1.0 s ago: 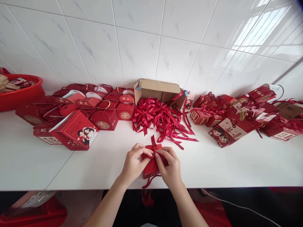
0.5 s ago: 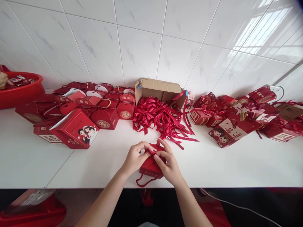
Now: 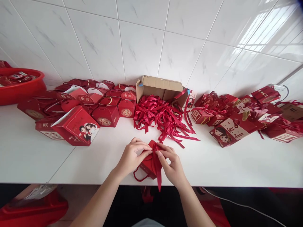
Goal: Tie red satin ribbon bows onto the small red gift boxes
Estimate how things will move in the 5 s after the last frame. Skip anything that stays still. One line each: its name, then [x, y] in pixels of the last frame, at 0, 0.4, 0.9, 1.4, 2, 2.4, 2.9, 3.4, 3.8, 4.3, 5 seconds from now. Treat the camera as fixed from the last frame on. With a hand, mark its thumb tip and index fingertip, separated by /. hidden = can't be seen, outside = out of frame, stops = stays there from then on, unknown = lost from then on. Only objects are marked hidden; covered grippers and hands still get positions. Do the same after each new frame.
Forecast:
left hand: [151, 151]/[153, 152] [149, 151]/[152, 153] [149, 151]/[150, 155] [147, 146]/[149, 151] [149, 155]/[149, 152] [150, 158]/[147, 156] [153, 152]/[146, 153] [156, 154]/[154, 156] [155, 158]/[154, 156] [156, 155]/[152, 157] [156, 155]/[154, 157]
right hand: [158, 153]/[153, 152] [159, 159]/[158, 148] [161, 153]/[150, 156] [157, 159]/[145, 160] [155, 163]/[145, 165] [157, 161]/[145, 164] [158, 160]/[149, 163] [163, 152]/[165, 153] [166, 151]/[168, 149] [161, 151]/[160, 150] [164, 147]/[165, 154]

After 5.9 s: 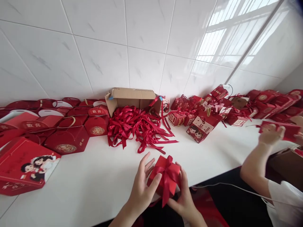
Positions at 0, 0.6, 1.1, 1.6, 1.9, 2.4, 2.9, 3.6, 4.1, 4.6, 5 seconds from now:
small red gift box with ribbon bow: [166, 177] [186, 142] [196, 126] stops
red gift box with couple picture: [26, 166] [26, 166] [26, 166] [115, 178] [143, 180] [133, 164] [132, 161] [129, 155] [129, 147] stops
short red handle strap: hidden hidden hidden hidden hidden hidden [158, 118] [172, 131] [179, 160] [168, 179] [167, 178]
short gold handle strap: hidden hidden hidden hidden hidden hidden hidden hidden [163, 139] [160, 149] [159, 149]
long red satin ribbon: hidden hidden hidden hidden hidden hidden hidden hidden hidden [160, 156] [155, 162]
left hand: [159, 172]/[154, 158] [127, 172]/[119, 160] [18, 175]/outside [101, 180]/[100, 175] [130, 180]/[122, 161] [123, 161]/[126, 159] [122, 160]/[125, 158] [120, 150]/[119, 149] [125, 149]/[104, 133] [160, 168]/[163, 164] [155, 163]/[157, 163]

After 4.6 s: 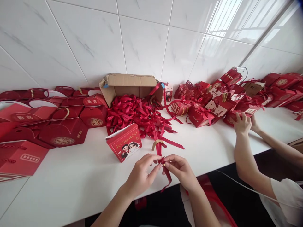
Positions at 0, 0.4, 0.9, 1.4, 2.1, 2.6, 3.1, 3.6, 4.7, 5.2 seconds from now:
red gift box with couple picture: [125, 143] [125, 143] [125, 143] [125, 143] [123, 145] [133, 164] [132, 167] [133, 169] [127, 192] [134, 185]
short red handle strap: [167, 175] [166, 173] [168, 193] [160, 206] [148, 186] [137, 170] [134, 171] [135, 171] [122, 189] [123, 196]
long red satin ribbon: [159, 150] [154, 157] [141, 157] stops
left hand: [159, 163]/[162, 159] [154, 158]/[156, 158] [161, 177]/[168, 179] [149, 182]/[151, 186] [113, 141]/[106, 139] [124, 162]/[126, 155] [125, 161]/[127, 162] [128, 168]/[129, 167] [117, 184]/[123, 184] [124, 190]/[132, 187]
right hand: [166, 164]/[163, 163] [166, 163]/[166, 162] [165, 182]/[168, 181] [155, 197]/[157, 195] [150, 182]/[152, 182] [137, 161]/[135, 164] [136, 165]/[133, 165] [138, 163]/[143, 153] [138, 198]/[145, 198] [142, 192]/[147, 194]

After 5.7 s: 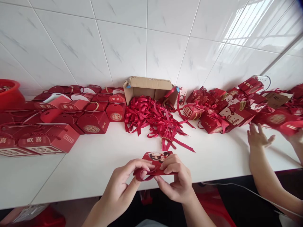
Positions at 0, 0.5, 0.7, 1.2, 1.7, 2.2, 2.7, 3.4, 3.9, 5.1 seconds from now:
red gift box with couple picture: [156, 165] [155, 165] [155, 165] [157, 166] [168, 163] [183, 169] [185, 173] [244, 129] stops
short red handle strap: [144, 175] [146, 186] [147, 183] [146, 177] [151, 168] [159, 167] [166, 171] hidden hidden hidden
short gold handle strap: [168, 138] [168, 138] [168, 138] [168, 138] [168, 138] [168, 138] [168, 138] [168, 138] [132, 143] [156, 179]
long red satin ribbon: [165, 148] [165, 148] [165, 148] [165, 148] [165, 148] [165, 148] [165, 148] [165, 148] [124, 142] [152, 153]
left hand: [144, 171]/[151, 170] [144, 185]/[155, 172] [148, 183]/[156, 176] [149, 174]/[151, 178] [152, 167]/[154, 170] [162, 166]/[161, 173] [165, 171]/[160, 148] [161, 176]/[167, 167] [114, 159]/[114, 155] [156, 182]/[156, 182]
right hand: [159, 176]/[165, 175] [160, 180]/[165, 182] [161, 181]/[165, 182] [157, 179]/[164, 182] [162, 172]/[170, 175] [168, 172]/[175, 176] [189, 187]/[188, 169] [189, 157]/[190, 149] [173, 159]/[171, 156] [159, 192]/[153, 185]

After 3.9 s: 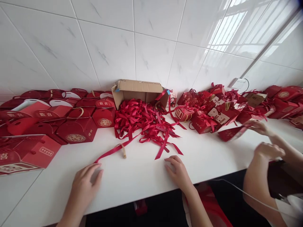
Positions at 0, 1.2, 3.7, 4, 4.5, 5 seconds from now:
short gold handle strap: [124, 151] [149, 189] hidden hidden hidden hidden
long red satin ribbon: [114, 151] [145, 161] [148, 197] [160, 197] [164, 194] [163, 195]
red gift box with rope handles: [31, 153] [31, 153] [31, 153] [24, 156] [36, 159] [131, 168]
left hand: [103, 171]/[104, 165] [149, 193]/[150, 192] outside/[59, 214] [32, 156]/[1, 154] [38, 159]/[23, 156] [121, 184]/[115, 185]
right hand: [167, 164]/[165, 161] [152, 204]/[146, 196] [178, 157]/[179, 154] [180, 158]/[180, 162] [180, 157]/[179, 160] [176, 157]/[174, 162]

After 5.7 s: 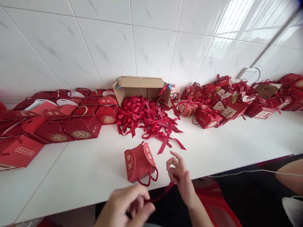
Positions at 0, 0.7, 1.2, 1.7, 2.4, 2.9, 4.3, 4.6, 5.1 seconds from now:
long red satin ribbon: [163, 192] [161, 215] [159, 208] [175, 179] [169, 177] [168, 175] [154, 185] [150, 182] [150, 183]
red gift box with rope handles: [140, 163] [140, 163] [140, 163] [140, 163] [142, 161] [142, 160] [137, 163] [134, 166] [134, 166]
left hand: [149, 200]/[146, 196] [170, 206]/[166, 222] [157, 200]/[151, 216] [141, 191]/[147, 192] [140, 158]/[143, 153] [141, 157]/[144, 154] [119, 170]/[118, 164] [119, 169]/[117, 163] [116, 164]/[118, 158]

